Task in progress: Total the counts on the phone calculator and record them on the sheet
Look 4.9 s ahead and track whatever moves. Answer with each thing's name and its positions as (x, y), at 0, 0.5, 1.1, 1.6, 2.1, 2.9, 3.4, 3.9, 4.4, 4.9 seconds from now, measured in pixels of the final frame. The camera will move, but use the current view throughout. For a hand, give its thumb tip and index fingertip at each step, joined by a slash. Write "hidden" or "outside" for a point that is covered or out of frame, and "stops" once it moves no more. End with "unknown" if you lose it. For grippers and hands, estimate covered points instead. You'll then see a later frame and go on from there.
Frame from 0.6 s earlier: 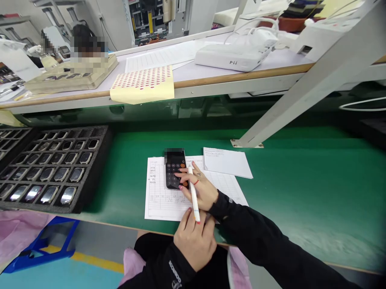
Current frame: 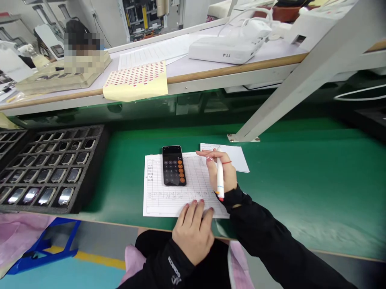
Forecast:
white pen with red end: (220, 176) (191, 193) (184, 185) (207, 199) (238, 201) (234, 195) (235, 197) (235, 199) (236, 198) (302, 199)
right hand: (207, 158)/(206, 158) (176, 188)/(178, 185) (174, 181)/(175, 177) (191, 189)/(189, 187) (214, 181)/(197, 190) (205, 186)/(218, 199) (206, 186)/(218, 200) (207, 188)/(220, 201) (208, 185)/(220, 200) (275, 168)/(268, 186)

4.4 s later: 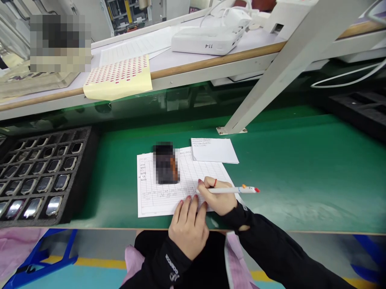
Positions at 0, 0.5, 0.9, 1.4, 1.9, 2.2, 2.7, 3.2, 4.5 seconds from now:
white pen with red end: (227, 190) (285, 186) (187, 174) (169, 173) (169, 175) (169, 175) (168, 175) (169, 174) (204, 159)
left hand: (204, 220)/(205, 203) (208, 220)/(210, 203) (213, 222)/(211, 205) (212, 222)/(209, 207) (213, 222)/(209, 207) (212, 222)/(209, 208) (212, 222)/(209, 208) (212, 222)/(209, 208) (212, 221)/(213, 205)
right hand: (199, 181)/(212, 194) (260, 159)/(255, 176) (173, 166)/(166, 161) (162, 177)/(159, 172) (161, 179)/(159, 174) (160, 179)/(159, 173) (159, 178)/(159, 173) (159, 178)/(157, 172) (191, 150)/(189, 151)

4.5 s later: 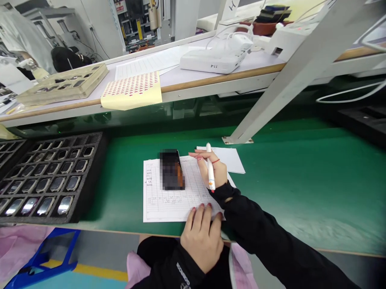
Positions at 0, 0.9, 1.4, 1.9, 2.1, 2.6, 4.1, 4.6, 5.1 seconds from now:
white pen with red end: (210, 167) (182, 189) (182, 187) (203, 193) (207, 194) (213, 189) (241, 195) stops
left hand: (219, 231)/(220, 214) (219, 232)/(216, 221) (219, 232)/(217, 221) (221, 231)/(219, 217) (220, 232)/(219, 217) (219, 231)/(219, 214) stops
right hand: (198, 158)/(196, 159) (171, 189)/(172, 189) (171, 190)/(170, 185) (190, 189)/(188, 188) (192, 192)/(189, 189) (201, 180)/(190, 181) (212, 187)/(226, 200) stops

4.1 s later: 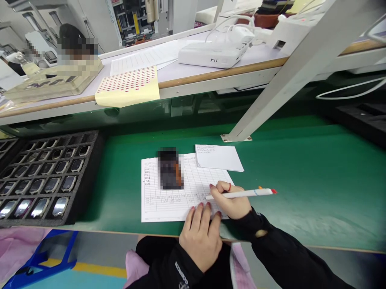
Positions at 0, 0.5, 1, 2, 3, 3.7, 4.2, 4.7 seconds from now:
white pen with red end: (240, 194) (240, 195) (241, 195) (262, 198) (291, 202) (294, 201) (275, 199) (283, 199)
left hand: (218, 230)/(219, 212) (217, 230)/(220, 212) (217, 230)/(220, 213) (217, 230)/(219, 213) (261, 241)/(260, 218) (258, 242)/(260, 220) stops
right hand: (210, 186)/(225, 199) (211, 187)/(226, 199) (212, 187)/(227, 200) (225, 180)/(225, 187) (246, 179)/(247, 184) (246, 181)/(254, 196) (237, 187)/(252, 203) (242, 187)/(258, 203)

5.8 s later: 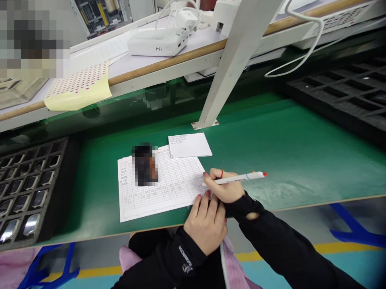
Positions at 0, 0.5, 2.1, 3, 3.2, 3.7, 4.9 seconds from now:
white pen with red end: (233, 179) (234, 180) (253, 179) (250, 180) stops
left hand: (224, 218)/(223, 203) (224, 218)/(223, 203) (134, 209)/(137, 199) (158, 206)/(161, 197) stops
right hand: (205, 174)/(219, 185) (207, 174)/(222, 185) (216, 166)/(223, 181) (213, 168)/(221, 183) stops

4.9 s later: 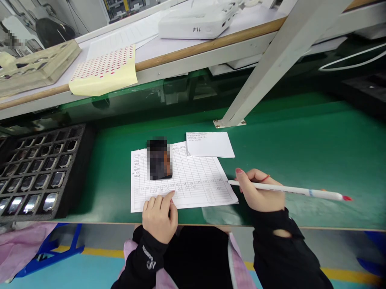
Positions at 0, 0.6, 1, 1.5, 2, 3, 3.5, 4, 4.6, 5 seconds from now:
white pen with red end: (285, 189) (270, 174) (267, 174) (268, 178) (268, 180) (320, 191) (316, 190) (311, 190) (311, 190) (308, 189)
right hand: (237, 170)/(244, 188) (224, 168)/(240, 183) (224, 168)/(237, 180) (226, 170)/(243, 185) (228, 172)/(245, 184) (287, 170)/(293, 185) unknown

